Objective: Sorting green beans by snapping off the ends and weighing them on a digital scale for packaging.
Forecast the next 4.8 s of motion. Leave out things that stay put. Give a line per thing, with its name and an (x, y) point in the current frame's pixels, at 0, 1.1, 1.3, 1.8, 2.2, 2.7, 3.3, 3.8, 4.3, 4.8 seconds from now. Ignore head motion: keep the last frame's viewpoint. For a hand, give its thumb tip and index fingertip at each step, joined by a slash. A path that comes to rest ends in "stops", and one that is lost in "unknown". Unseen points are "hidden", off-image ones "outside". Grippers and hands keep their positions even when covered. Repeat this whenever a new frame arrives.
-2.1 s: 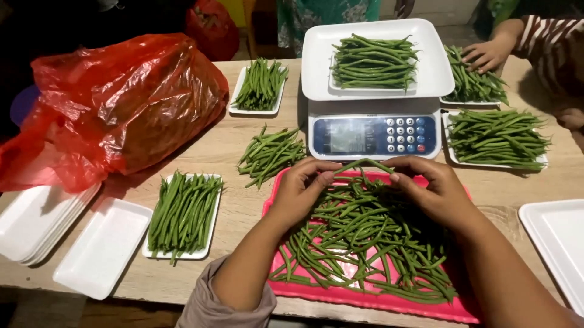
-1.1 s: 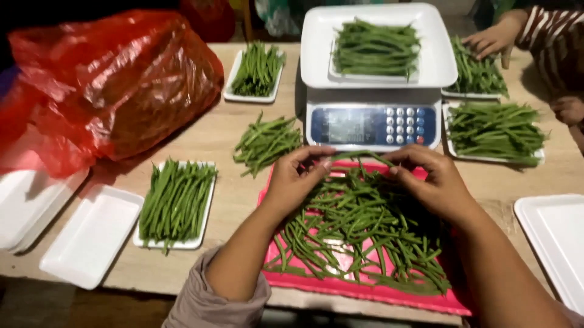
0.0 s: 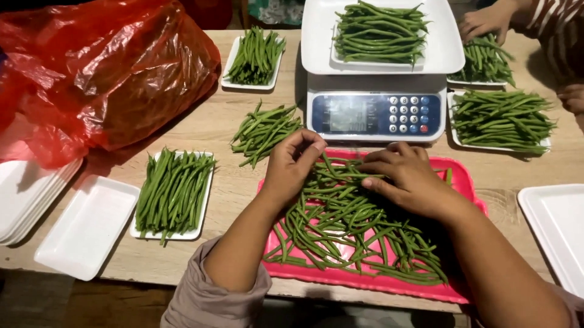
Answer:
green bean: (345, 175) (351, 168) (352, 172) (363, 176) (366, 178) (363, 164) (361, 174) (365, 177) (362, 170) (361, 172)
left hand: (321, 143)/(324, 144) (327, 148)/(329, 147) (330, 152)/(332, 149) (343, 173)/(342, 166) (346, 180)/(348, 174) (340, 176)/(330, 167) (347, 174)/(332, 171) (345, 167)/(332, 176) (345, 173)/(339, 166) (347, 177)/(342, 167)
right hand: (364, 181)/(358, 172) (379, 172)/(371, 163) (381, 171)/(375, 167) (386, 168)/(383, 163) (390, 164)/(387, 158) (390, 164)/(387, 157) (388, 163)/(386, 158) (393, 159)/(390, 157) (393, 164)/(390, 156) (393, 165)/(389, 161)

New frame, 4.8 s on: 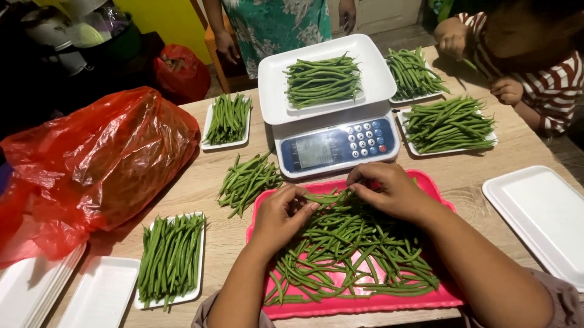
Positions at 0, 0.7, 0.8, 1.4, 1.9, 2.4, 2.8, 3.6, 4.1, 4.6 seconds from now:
left hand: (316, 207)/(309, 198) (316, 208)/(315, 199) (315, 208)/(316, 199) (315, 211)/(306, 203) (317, 211)/(302, 204) (317, 208)/(316, 200) (316, 209)/(315, 201) (319, 212)/(306, 203) (319, 212)/(303, 209) (314, 206)/(313, 201)

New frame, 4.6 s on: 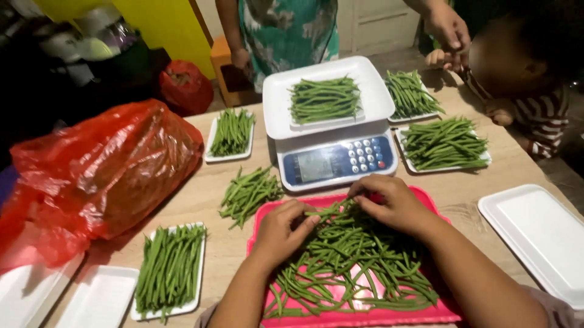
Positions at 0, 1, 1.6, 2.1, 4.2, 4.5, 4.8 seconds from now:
green bean: (328, 211) (331, 210) (331, 192) (325, 196) hidden hidden hidden
left hand: (316, 219)/(316, 214) (315, 216)/(315, 210) (313, 215)/(305, 205) (304, 205)/(301, 201) unknown
right hand: (356, 199)/(351, 196) (355, 200)/(351, 196) (364, 189)/(359, 185) (360, 194)/(356, 188) (383, 162)/(390, 142) (386, 163)/(389, 150) (380, 168)/(377, 162)

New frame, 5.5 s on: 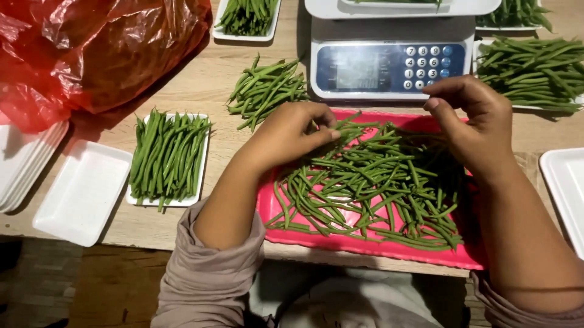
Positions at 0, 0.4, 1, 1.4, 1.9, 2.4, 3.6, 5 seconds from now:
small bunch of green beans: hidden (359, 112) (359, 118) (361, 123) (425, 96) hidden hidden hidden
left hand: (337, 135)/(335, 132) (360, 125)/(360, 112) (367, 122)/(357, 112) (374, 132)/(366, 116) (346, 143)/(341, 131) (350, 129)/(350, 129) (320, 117)/(319, 116) (343, 108)/(341, 100)
right hand: (430, 98)/(429, 93) (407, 119)/(403, 113) (374, 153)/(376, 135) (375, 149)/(370, 128) (453, 111)/(449, 121) (406, 152)/(390, 145) (398, 130)/(395, 130) (391, 137)/(381, 134)

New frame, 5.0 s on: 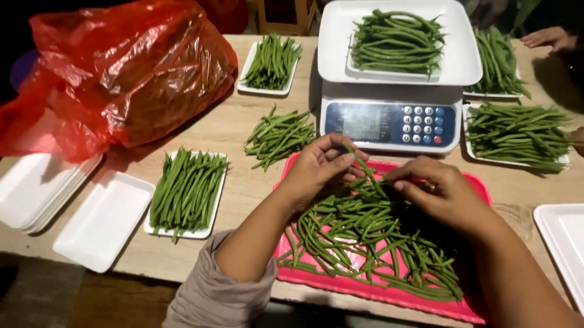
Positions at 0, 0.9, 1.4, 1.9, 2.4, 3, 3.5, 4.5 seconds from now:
green bean: (362, 166) (377, 169) (375, 161) (371, 158) (374, 157) (372, 155) (374, 160) (385, 161)
left hand: (354, 157)/(352, 150) (351, 162)/(357, 157) (352, 162)/(353, 158) (348, 161)/(348, 157) (350, 159)/(351, 156) (349, 161)/(353, 156) (352, 163)/(356, 160) (361, 166)/(363, 161)
right hand: (397, 185)/(388, 181) (405, 173)/(398, 168) (405, 168)/(397, 159) (399, 167)/(393, 158) (398, 166)/(394, 159) (396, 167)/(390, 157) (401, 167)/(393, 159) (414, 154)/(408, 150)

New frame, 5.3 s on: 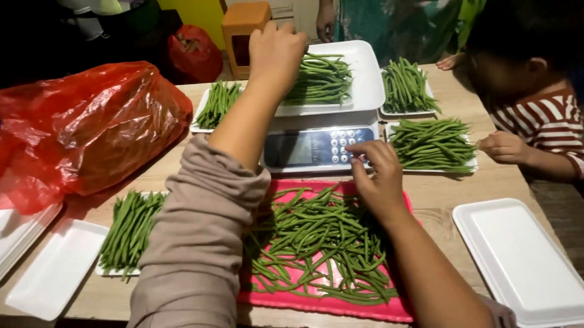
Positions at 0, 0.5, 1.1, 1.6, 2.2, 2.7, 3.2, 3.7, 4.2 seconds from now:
left hand: (289, 53)/(296, 50) (295, 56)/(302, 56) (298, 57)/(307, 54) (300, 127)/(297, 117) (281, 199)/(282, 193) (267, 203)/(267, 193) (267, 219)/(269, 220) (272, 195)/(274, 199) (281, 190)/(286, 193)
right hand: (357, 159)/(348, 152) (355, 159)/(347, 153) (354, 159)/(345, 153) (354, 160)/(346, 155) (344, 170)/(336, 166) (346, 171)/(340, 168) (344, 172)/(337, 171) (341, 176)/(332, 174) (325, 189)/(320, 182)

